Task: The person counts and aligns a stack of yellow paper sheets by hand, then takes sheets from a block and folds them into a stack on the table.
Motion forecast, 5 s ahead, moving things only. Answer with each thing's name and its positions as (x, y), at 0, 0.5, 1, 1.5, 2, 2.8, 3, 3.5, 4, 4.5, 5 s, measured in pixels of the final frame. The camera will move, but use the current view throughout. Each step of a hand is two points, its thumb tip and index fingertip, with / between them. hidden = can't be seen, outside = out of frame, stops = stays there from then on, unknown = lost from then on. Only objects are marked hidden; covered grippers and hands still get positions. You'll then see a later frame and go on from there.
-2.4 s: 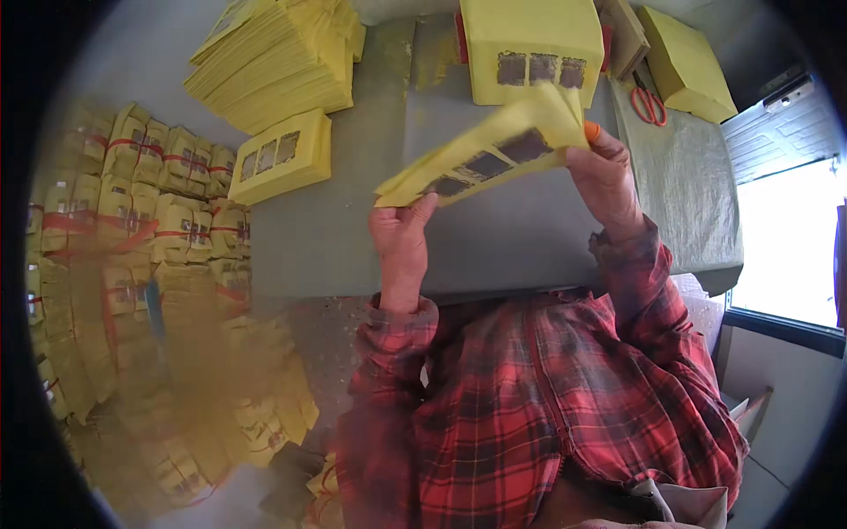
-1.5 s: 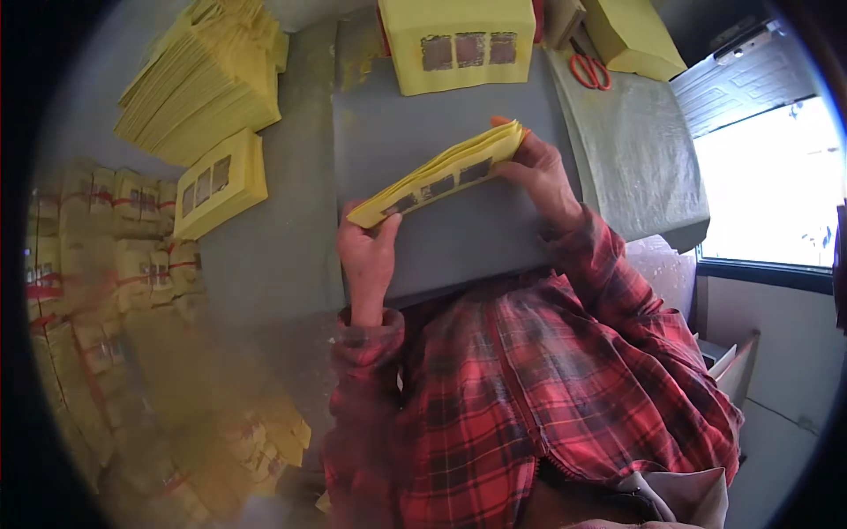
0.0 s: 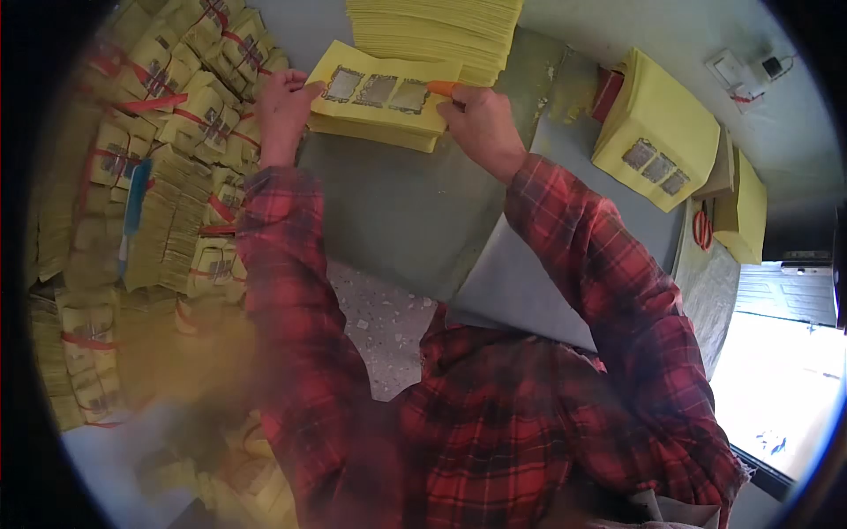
yellow paper sheet: (662, 132) (662, 132) (662, 132) (662, 132) (662, 132) (662, 132) (662, 132) (656, 128) (619, 220) (619, 228) (616, 220)
left hand: (319, 85)/(305, 81) (317, 91)/(309, 91) (310, 58)/(313, 48) (332, 80)/(337, 66) (601, 165)/(609, 162) (652, 228)/(654, 225) (627, 213)/(628, 207) (598, 205)/(600, 194) (620, 230)/(635, 191) (610, 246)/(631, 212) (608, 243)/(626, 210)
right hand: (450, 111)/(438, 97) (440, 108)/(440, 98) (376, 127)/(370, 90) (395, 133)/(383, 99) (368, 498)/(335, 497) (500, 497)/(496, 488) (609, 361)/(614, 345) (682, 176)/(695, 149) (638, 261)/(640, 236) (691, 203)/(717, 173) (675, 164)/(688, 136)

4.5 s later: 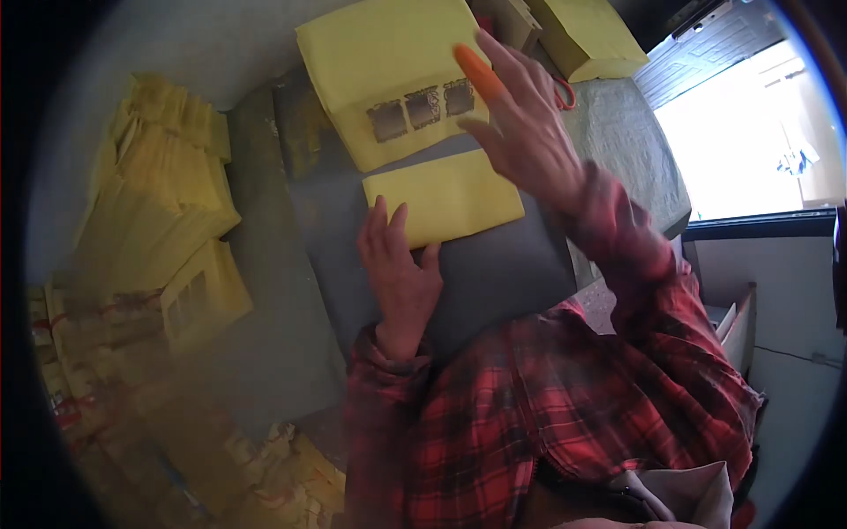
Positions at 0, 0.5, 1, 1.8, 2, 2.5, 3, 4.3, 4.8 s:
yellow paper sheet: (397, 69) (390, 74) (425, 195) (436, 187) (431, 190) hidden hidden hidden hidden
yellow paper sheet: hidden hidden (396, 64) (387, 63) (416, 104) (434, 175) hidden hidden hidden
yellow paper sheet: hidden hidden hidden hidden hidden (389, 59) (434, 181) hidden hidden
yellow paper sheet: hidden hidden hidden hidden hidden hidden hidden (386, 57) (430, 184)
left hand: (432, 245)/(410, 208) (434, 237)/(412, 200) (423, 234)/(376, 202) (429, 241)/(384, 206) (427, 241)/(380, 207) (432, 241)/(387, 206) (432, 241)/(385, 205) (432, 243)/(386, 207) (426, 241)/(377, 206)
right hand: (464, 126)/(449, 68) (422, 93)/(399, 56) (459, 199)/(429, 161) (424, 91)/(407, 56) (455, 148)/(440, 125) (428, 89)/(415, 68) (425, 109)/(401, 78) (422, 102)/(396, 65) (454, 141)/(437, 110)

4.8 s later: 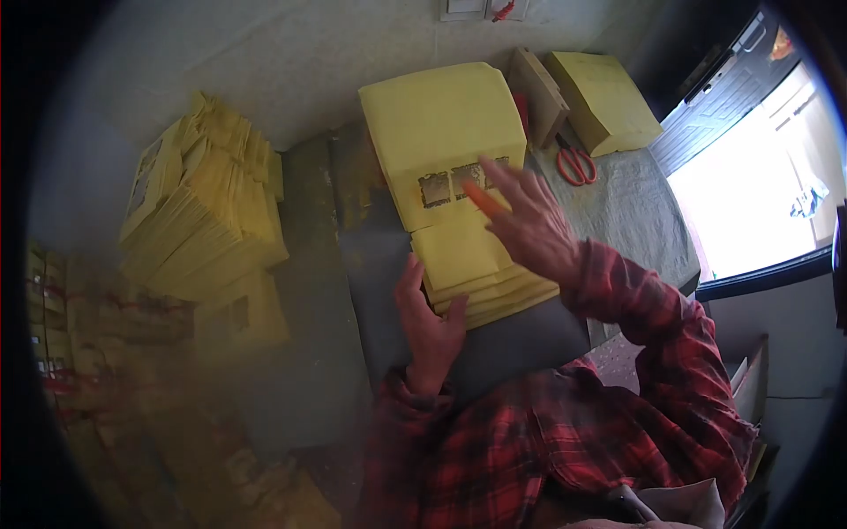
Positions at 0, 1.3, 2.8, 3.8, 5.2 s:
yellow paper sheet: hidden hidden (453, 143) (462, 255) hidden
right hand: (494, 214)/(482, 187) (480, 217)/(464, 187) (491, 189)/(482, 169) (491, 251)/(477, 236) (478, 186)/(463, 154)

